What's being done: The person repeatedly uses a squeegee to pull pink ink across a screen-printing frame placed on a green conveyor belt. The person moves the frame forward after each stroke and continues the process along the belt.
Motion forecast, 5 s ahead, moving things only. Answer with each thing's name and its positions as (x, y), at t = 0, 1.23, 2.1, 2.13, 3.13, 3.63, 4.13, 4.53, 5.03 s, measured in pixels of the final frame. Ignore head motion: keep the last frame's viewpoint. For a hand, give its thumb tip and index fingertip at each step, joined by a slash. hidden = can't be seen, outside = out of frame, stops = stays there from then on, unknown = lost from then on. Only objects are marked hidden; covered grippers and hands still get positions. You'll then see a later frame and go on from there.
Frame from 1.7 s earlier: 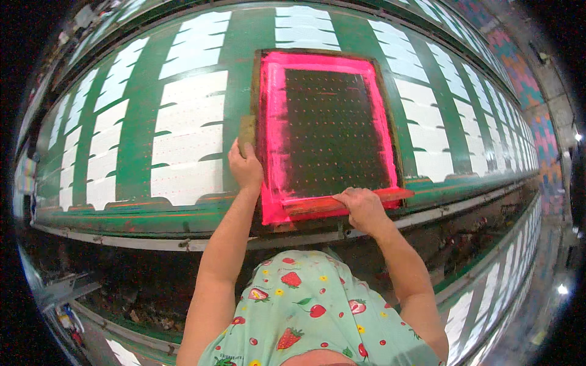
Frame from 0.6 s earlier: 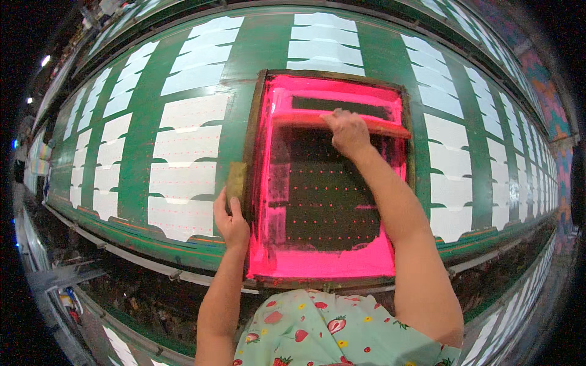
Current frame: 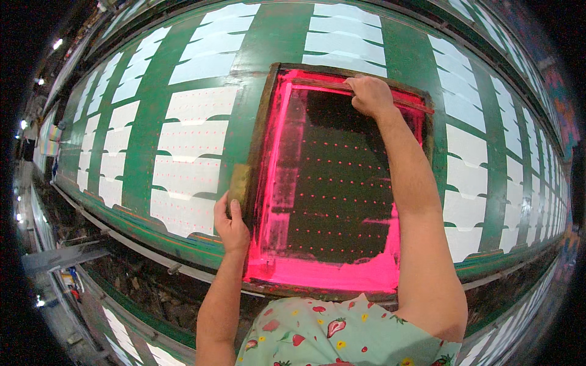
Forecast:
wooden screen-printing frame with pink ink: (339, 176) (339, 176) (338, 183) (339, 182) (419, 185) (450, 193) (452, 198) stops
long red squeegee: (359, 91) (331, 284) (329, 283) (329, 281) (414, 279) (446, 276) (450, 279) (455, 270) (452, 274)
left hand: (234, 201)/(229, 191) (253, 185)/(237, 176) (243, 191)/(232, 185) (242, 192)/(231, 187) (336, 197)/(324, 189) (406, 214)/(395, 206) (406, 212)/(393, 205) (409, 207)/(391, 204) (416, 209)/(401, 197)
right hand: (357, 93)/(350, 86) (312, 294)/(317, 275) (396, 270)/(399, 261) (396, 270)/(399, 262) (458, 256)/(458, 250) (477, 255)/(475, 251) (462, 284)/(469, 270) (458, 281)/(457, 273) (456, 280)/(453, 270)

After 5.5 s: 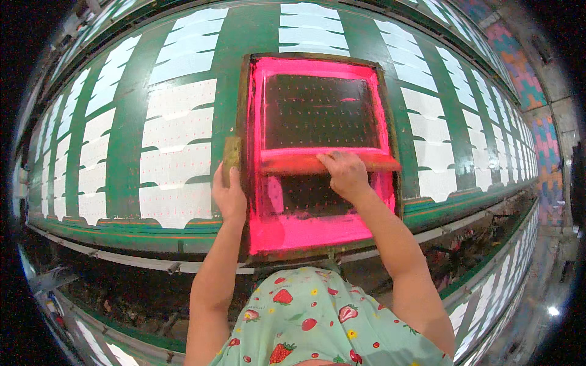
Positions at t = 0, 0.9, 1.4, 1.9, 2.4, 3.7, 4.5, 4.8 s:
wooden screen-printing frame with pink ink: (319, 149) (319, 149) (319, 149) (319, 149) (319, 149) (321, 147) (401, 143) (411, 146)
long red squeegee: (330, 164) (320, 69) (329, 115) (337, 219) (335, 240) (331, 245) (419, 222) (430, 220)
left hand: (233, 169)/(225, 162) (226, 177)/(220, 173) (228, 170)/(221, 165) (233, 164)/(220, 156) (236, 163)/(219, 157) (230, 167)/(221, 166) (362, 158)/(352, 155) (382, 162)/(371, 160)
right hand: (335, 169)/(322, 158) (318, 68)/(311, 65) (326, 116)/(318, 112) (338, 225)/(327, 215) (330, 256)/(332, 240) (406, 214)/(398, 213) (454, 198)/(447, 197) (460, 199)/(454, 198)

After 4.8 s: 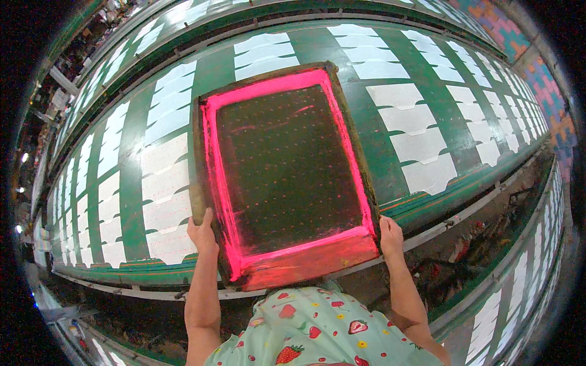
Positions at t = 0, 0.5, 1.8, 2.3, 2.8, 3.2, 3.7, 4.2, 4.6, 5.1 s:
wooden screen-printing frame with pink ink: (282, 170) (290, 170) (294, 171) stops
long red squeegee: (312, 261) (315, 260) (308, 234) (284, 117) (281, 98) (287, 122) (310, 216) (317, 257) (323, 256) (315, 257)
left hand: (208, 209)/(204, 209) (215, 207)/(209, 208) (215, 208)/(209, 199) (205, 217)/(207, 210) (203, 219)/(209, 215) (205, 216)/(210, 212) (214, 205)/(204, 201) (219, 201)/(208, 196) (214, 203)/(207, 203) (215, 203)/(209, 206)
right hand: (383, 218)/(380, 217) (369, 237)/(373, 220) (316, 234)/(301, 225) (289, 120)/(278, 114) (281, 97)/(275, 94) (287, 123)/(284, 121) (317, 219)/(304, 213) (307, 273)/(306, 251) (368, 239)/(370, 228) (382, 223)/(380, 219)

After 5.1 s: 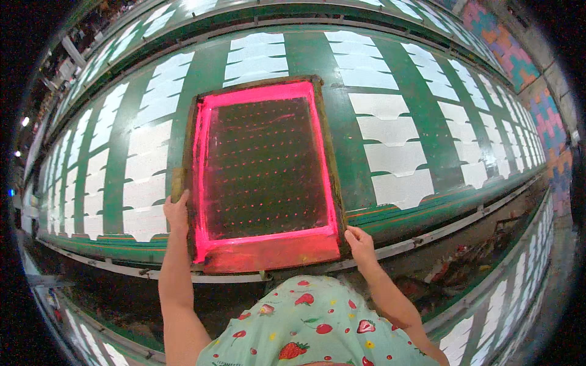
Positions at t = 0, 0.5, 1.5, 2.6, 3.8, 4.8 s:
wooden screen-printing frame with pink ink: (264, 171) (263, 168) (380, 153) (386, 154) stops
long red squeegee: (272, 254) (273, 256) (406, 229) (413, 216) (382, 105) (397, 138)
left hand: (186, 190)/(181, 192) (183, 191)/(181, 189) (325, 171)/(315, 170) (426, 351)/(426, 342) (457, 279)/(443, 274) (451, 330)/(445, 316)
right hand: (345, 231)/(345, 227) (351, 232)/(352, 226) (442, 206)/(441, 200) (418, 218)/(408, 210) (382, 108)/(374, 103) (395, 141)/(389, 136)

